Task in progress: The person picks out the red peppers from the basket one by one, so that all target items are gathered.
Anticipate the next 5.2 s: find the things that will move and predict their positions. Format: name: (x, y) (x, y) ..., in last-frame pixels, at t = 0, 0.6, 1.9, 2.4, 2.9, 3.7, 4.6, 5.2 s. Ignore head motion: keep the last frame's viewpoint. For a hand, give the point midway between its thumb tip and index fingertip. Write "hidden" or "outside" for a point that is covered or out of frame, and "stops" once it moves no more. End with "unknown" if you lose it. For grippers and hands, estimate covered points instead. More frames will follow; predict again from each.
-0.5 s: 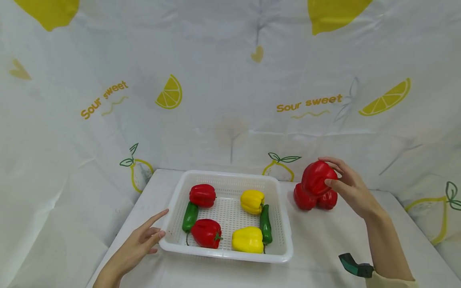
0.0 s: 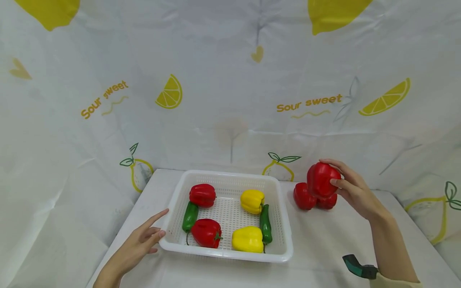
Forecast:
red bell pepper: (323, 180) (337, 182) (351, 196) (348, 199) (348, 198) (348, 198) (347, 202) (347, 202)
right hand: (331, 174) (339, 183) (351, 194) (349, 196) (347, 194) (350, 195) (351, 181) (327, 174)

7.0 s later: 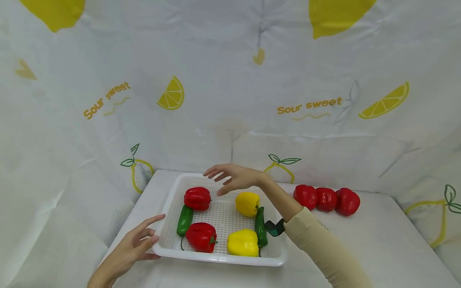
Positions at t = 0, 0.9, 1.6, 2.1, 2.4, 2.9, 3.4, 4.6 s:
red bell pepper: (197, 198) (197, 201) (204, 211) (206, 214) (211, 211) (223, 195) (237, 195) (284, 191)
right hand: (215, 186) (201, 204) (209, 217) (206, 219) (211, 213) (224, 195) (240, 193) (292, 189)

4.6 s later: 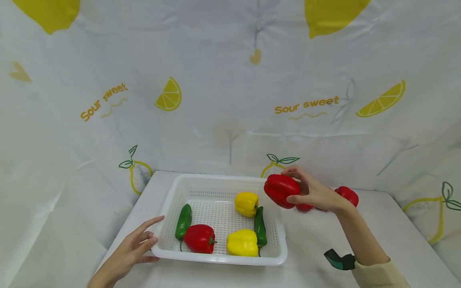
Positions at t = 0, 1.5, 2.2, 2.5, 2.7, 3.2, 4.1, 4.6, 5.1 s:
red bell pepper: (282, 190) (307, 199) (310, 210) (311, 218) (309, 223) stops
right hand: (290, 189) (314, 189) (312, 213) (314, 220) (313, 225) (314, 226) (317, 216) (302, 203) (278, 199)

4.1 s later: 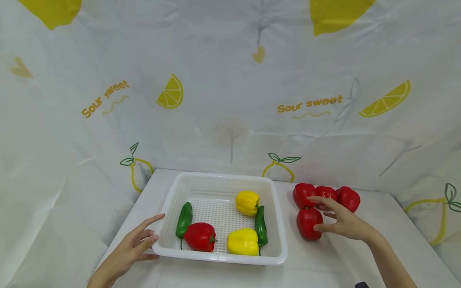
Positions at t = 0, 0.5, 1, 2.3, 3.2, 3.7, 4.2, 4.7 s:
red bell pepper: (200, 237) (200, 237) (200, 237) (200, 237) (200, 238) (206, 239) (210, 240) (209, 227)
right hand: (318, 216) (303, 203) (279, 198) (211, 203) (200, 234) (206, 238) (211, 242) (209, 228)

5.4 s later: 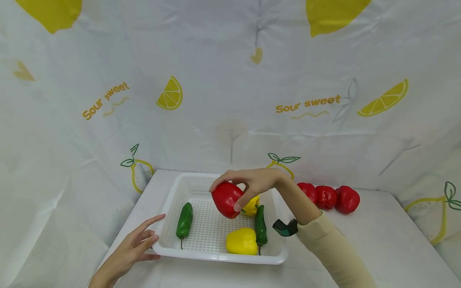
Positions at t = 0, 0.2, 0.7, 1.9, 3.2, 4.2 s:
red bell pepper: (228, 199) (236, 195) (262, 190) (315, 194) (339, 206) (342, 214)
right hand: (228, 201) (237, 198) (263, 193) (317, 195) (350, 204) (344, 212)

